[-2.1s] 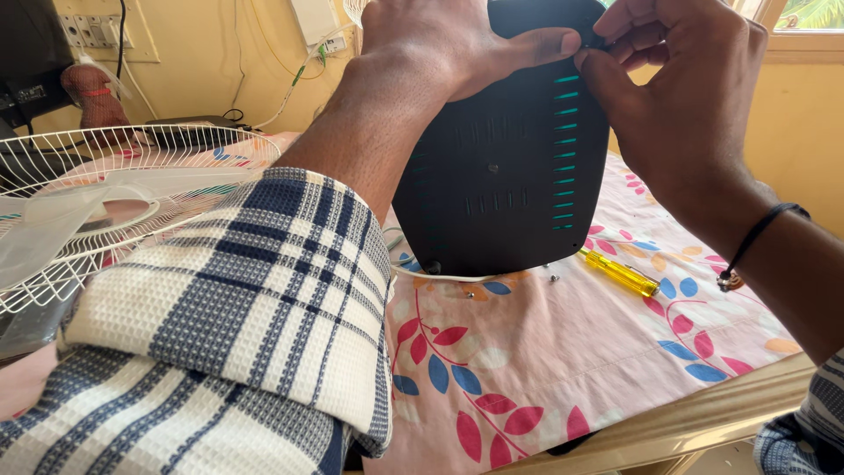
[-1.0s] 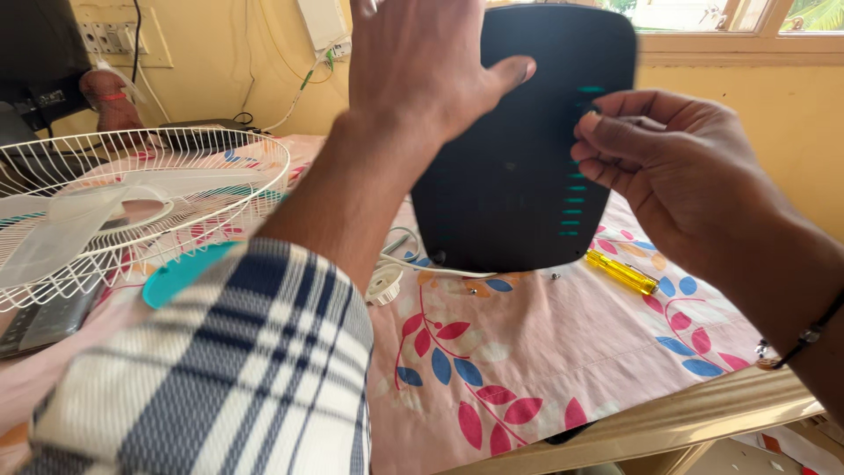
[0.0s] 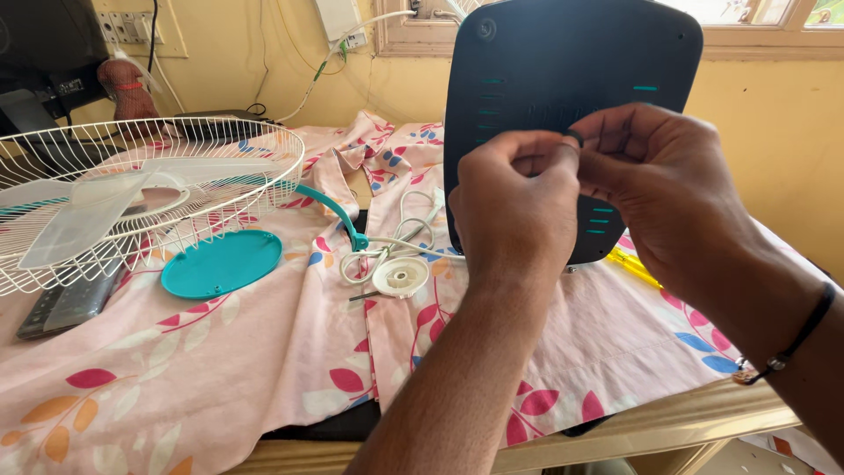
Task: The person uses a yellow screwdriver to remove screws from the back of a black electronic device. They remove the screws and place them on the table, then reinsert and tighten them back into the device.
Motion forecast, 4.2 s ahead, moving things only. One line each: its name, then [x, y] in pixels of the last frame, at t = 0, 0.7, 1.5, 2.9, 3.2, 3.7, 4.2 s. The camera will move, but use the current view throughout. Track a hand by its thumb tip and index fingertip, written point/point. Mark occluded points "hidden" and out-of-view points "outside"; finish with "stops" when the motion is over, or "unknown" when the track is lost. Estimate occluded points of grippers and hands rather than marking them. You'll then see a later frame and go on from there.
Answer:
table fan with black base: [561, 133] [561, 133] [561, 133] [561, 133] [561, 133] [561, 133] [544, 137]
yellow screwdriver: [630, 265] [630, 265] [630, 265] [643, 262] [661, 248] [709, 140] [588, 99]
round black rubber foot: [574, 137] [513, 184] [617, 238] [605, 272] stops
left hand: [568, 144]/[565, 153] [504, 197]/[503, 193] [560, 266]/[562, 236] [489, 206]/[478, 177] [447, 119]/[414, 80] [515, 57]/outside [500, 35]/outside
right hand: [570, 157]/[575, 141] [534, 178]/[526, 179] [633, 228]/[631, 226] [637, 273]/[652, 242] [656, 252]/[661, 235] [712, 170]/[722, 157] [616, 105]/[605, 98]

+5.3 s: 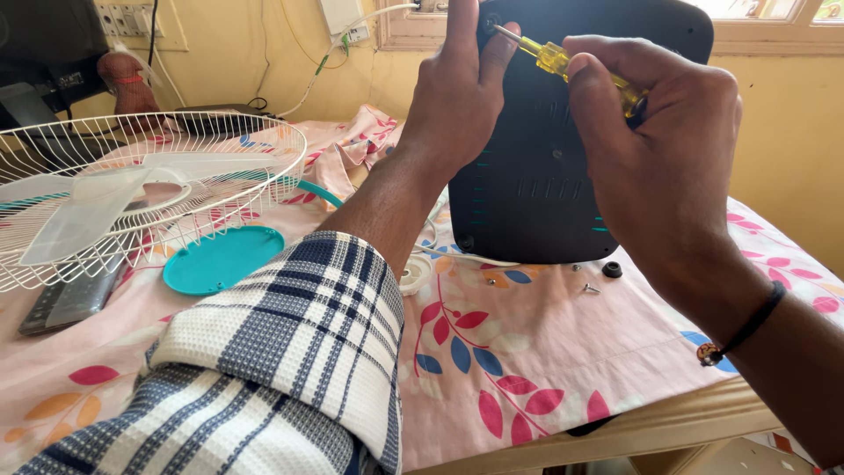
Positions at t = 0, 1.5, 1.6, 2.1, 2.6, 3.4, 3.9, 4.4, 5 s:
yellow screwdriver: [572, 67] [564, 55] [564, 51] [569, 47] [567, 53] [571, 39] [573, 36] [566, 73] [560, 66]
left hand: [508, 40]/outside [514, 39]/outside [513, 42]/outside [512, 37]/outside [514, 35]/[495, 11] [506, 42]/[489, 6] [507, 36]/[485, 0] [513, 35]/[485, 1] [492, 50]/outside
right hand: [581, 58]/[565, 51] [559, 65]/[555, 53] [565, 60]/[551, 44] [556, 53]/[552, 37] [560, 50]/[553, 27] [555, 35]/[578, 12] [587, 70]/[599, 42] [562, 87]/[555, 81] [565, 81]/[573, 59]

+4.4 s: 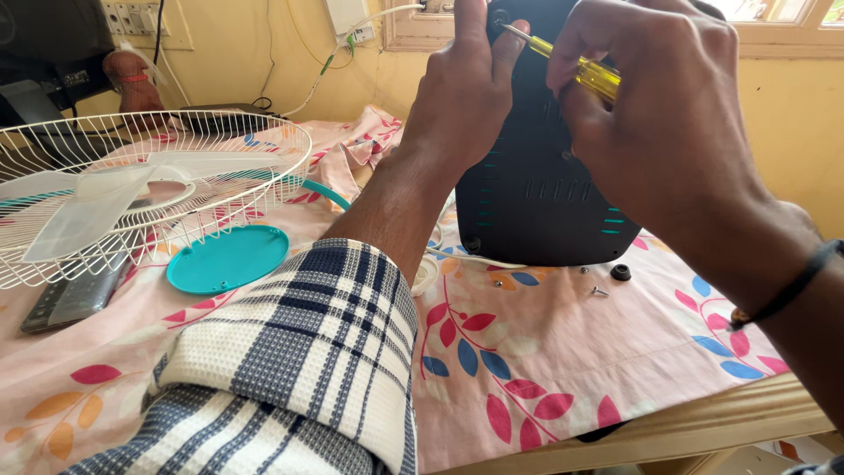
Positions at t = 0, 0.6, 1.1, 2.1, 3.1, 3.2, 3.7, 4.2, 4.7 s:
yellow screwdriver: [578, 66] [571, 59] [590, 33] [595, 24] [606, 22] [607, 22] [589, 1] [587, 15] [596, 35]
left hand: [521, 27]/outside [499, 43]/outside [497, 40]/outside [504, 38]/outside stops
right hand: [573, 80]/[566, 74] [576, 74]/[584, 51] [598, 53]/[585, 20] [587, 33]/[601, 8] [610, 3]/[612, 11] outside/[610, 13] [610, 8]/outside [596, 23]/outside [605, 49]/[590, 25]

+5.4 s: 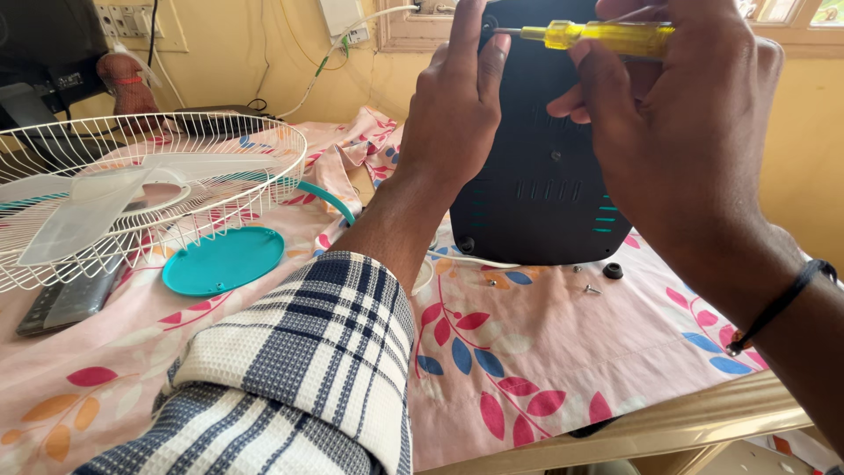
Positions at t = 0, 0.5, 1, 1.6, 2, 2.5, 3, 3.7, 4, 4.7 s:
yellow screwdriver: [585, 36] [581, 52] [579, 51] [590, 30] [585, 16] [577, 26] [577, 30] [590, 32] [581, 42] [579, 21]
right hand: [601, 46]/[610, 20] [591, 60]/[588, 14] [580, 72]/[574, 40] [594, 49]/[610, 35] [589, 30]/outside [581, 32]/[572, 25] [599, 39]/[611, 7] [605, 35]/[595, 20] [586, 42]/[582, 31] [593, 44]/[586, 25]

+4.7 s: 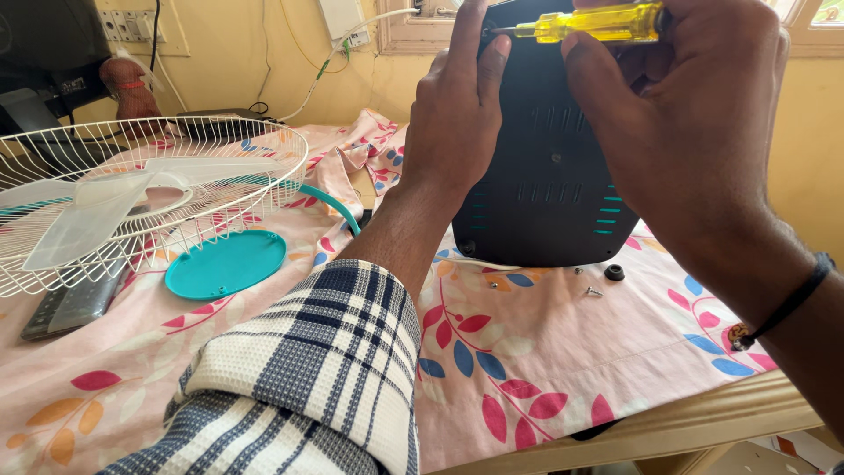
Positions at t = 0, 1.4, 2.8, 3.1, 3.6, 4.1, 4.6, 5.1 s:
yellow screwdriver: [580, 25] [567, 40] [594, 38] [608, 29] [641, 50] [637, 61] [623, 43] [595, 56]
left hand: [500, 46]/outside [496, 47]/outside [497, 47]/outside [503, 43]/outside [488, 36]/outside [501, 56]/[473, 12] [494, 40]/[483, 18] [496, 42]/[480, 20]
right hand: [594, 48]/[587, 29] [579, 53]/[589, 20] [605, 53]/[626, 36] [615, 34]/[635, 15] [649, 51]/[675, 39] [655, 65]/[667, 51] [639, 43]/[635, 32] [621, 47]/[603, 55]

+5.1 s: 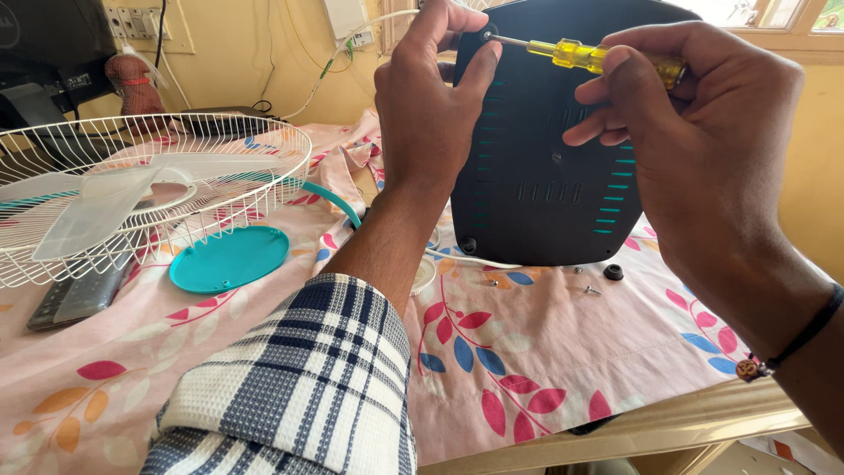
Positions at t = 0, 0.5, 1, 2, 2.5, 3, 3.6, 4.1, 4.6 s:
yellow screwdriver: [592, 57] [586, 55] [581, 57] [596, 56] [595, 57] [596, 43] [584, 41] [579, 54] [572, 62]
left hand: [495, 42]/[479, 21] [498, 41]/[484, 26] [503, 43]/[486, 27] [505, 42]/[483, 26] [506, 40]/[483, 27] [506, 44]/[483, 31] [505, 48]/[484, 8] [499, 50]/[492, 4] [501, 41]/[482, 18]
right hand: [618, 48]/[600, 56] [603, 58]/[598, 58] [606, 84]/[586, 54] [592, 46]/[608, 54] [609, 22]/[594, 98] [599, 36]/[592, 29] [590, 62]/[605, 27] [573, 71]/[580, 57] [574, 77]/[575, 59]

